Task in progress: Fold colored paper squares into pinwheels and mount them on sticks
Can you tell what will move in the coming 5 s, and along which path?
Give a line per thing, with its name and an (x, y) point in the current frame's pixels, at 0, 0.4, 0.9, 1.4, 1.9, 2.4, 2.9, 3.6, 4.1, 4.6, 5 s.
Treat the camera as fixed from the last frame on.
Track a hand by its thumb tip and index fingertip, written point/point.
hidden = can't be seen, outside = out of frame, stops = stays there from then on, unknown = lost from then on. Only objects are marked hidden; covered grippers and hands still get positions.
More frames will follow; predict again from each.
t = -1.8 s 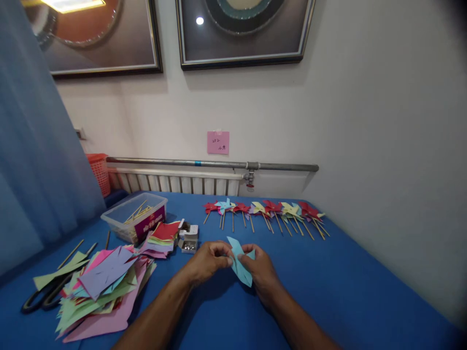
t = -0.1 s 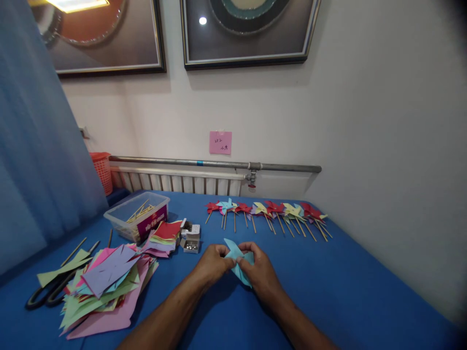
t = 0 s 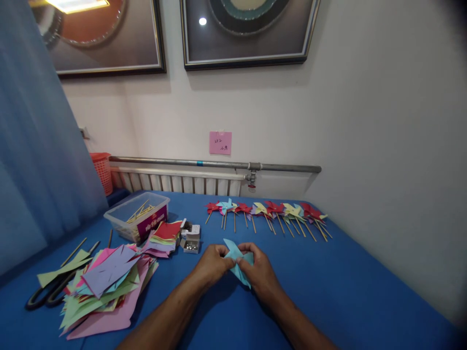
light blue paper pinwheel: (239, 261) (238, 260) (238, 261) (234, 257) (227, 250) (231, 254) (233, 258) (234, 259) (235, 259) (235, 254) (239, 256)
left hand: (238, 261)/(231, 262) (236, 262)/(233, 262) (239, 259)/(231, 261) (230, 255)/(227, 256) (223, 248)/(217, 249) (229, 255)/(227, 256) (232, 257)/(229, 258) (236, 259)/(232, 260) (237, 255)/(230, 261) (235, 251)/(229, 256) (238, 254)/(232, 258)
right hand: (238, 257)/(237, 249) (239, 258)/(238, 246) (238, 256)/(239, 246) (238, 250)/(238, 239) (238, 257)/(234, 239) (236, 252)/(238, 258) (235, 254)/(239, 260) (237, 257)/(240, 254) (237, 258)/(241, 254) (236, 252)/(240, 237) (236, 254)/(235, 252)

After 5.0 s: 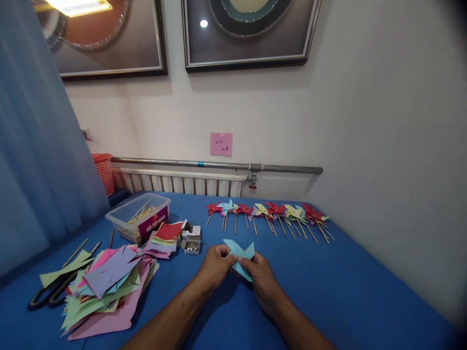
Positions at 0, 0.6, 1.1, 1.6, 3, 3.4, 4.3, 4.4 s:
metal thumbtack: hidden hidden hidden hidden (214, 265) (219, 264) (233, 259) (234, 259)
left hand: (238, 256)/(233, 260) (204, 243)/(205, 246) (190, 246)/(191, 250) (196, 243)/(196, 246) (210, 265)/(214, 269) (212, 262)/(213, 265) (230, 259)/(233, 263) (233, 259)/(236, 263)

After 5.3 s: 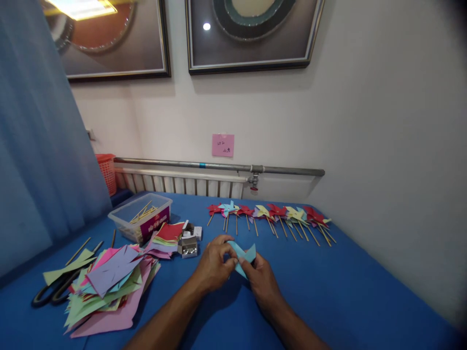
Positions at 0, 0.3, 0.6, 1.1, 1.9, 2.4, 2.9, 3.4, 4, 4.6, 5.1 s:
left hand: (233, 260)/(237, 261) (234, 259)/(235, 261) (234, 259)/(235, 261) (233, 258)/(233, 262) (232, 258)/(232, 261) (230, 250)/(230, 248) (240, 260)/(233, 258) (243, 261)/(237, 259) (240, 261)/(234, 262) (209, 223)/(208, 231) unknown

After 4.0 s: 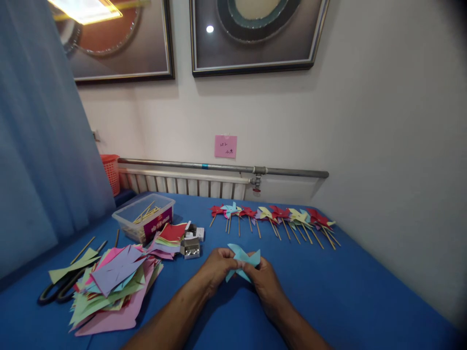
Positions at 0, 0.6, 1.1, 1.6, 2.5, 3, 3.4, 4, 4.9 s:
wooden stick: hidden hidden hidden hidden (219, 235) (230, 254) (230, 261) stops
left hand: (243, 263)/(237, 264) (212, 224)/(211, 233) unknown

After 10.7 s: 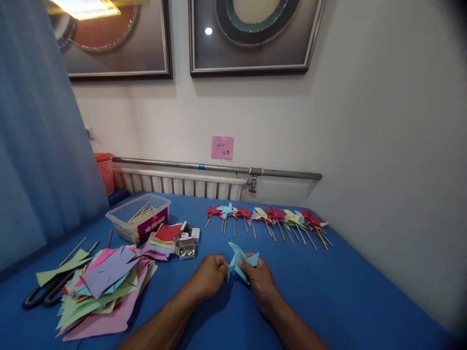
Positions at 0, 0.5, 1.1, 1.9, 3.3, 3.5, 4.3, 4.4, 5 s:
light blue paper pinwheel: (241, 262) (241, 260) (241, 260) (245, 258) (231, 230) (230, 230) (226, 231) (226, 231) (231, 229)
wooden stick: hidden hidden hidden (229, 264) (230, 259) (228, 263) (226, 258) (226, 258) (230, 252)
left hand: (228, 268)/(227, 274) (227, 269)/(228, 274) (230, 268)/(227, 274) (228, 267)/(225, 271) (234, 255)/(227, 260) (228, 248)/(222, 255) (219, 242)/(214, 251) (220, 243)/(214, 252) (235, 260)/(228, 267)
right hand: (236, 257)/(240, 260) (237, 257)/(241, 258) (237, 256)/(239, 256) (244, 255)/(244, 253) (228, 273)/(231, 279) (228, 274)/(231, 282) (227, 277)/(228, 283) (227, 277)/(228, 283) (228, 268)/(229, 278)

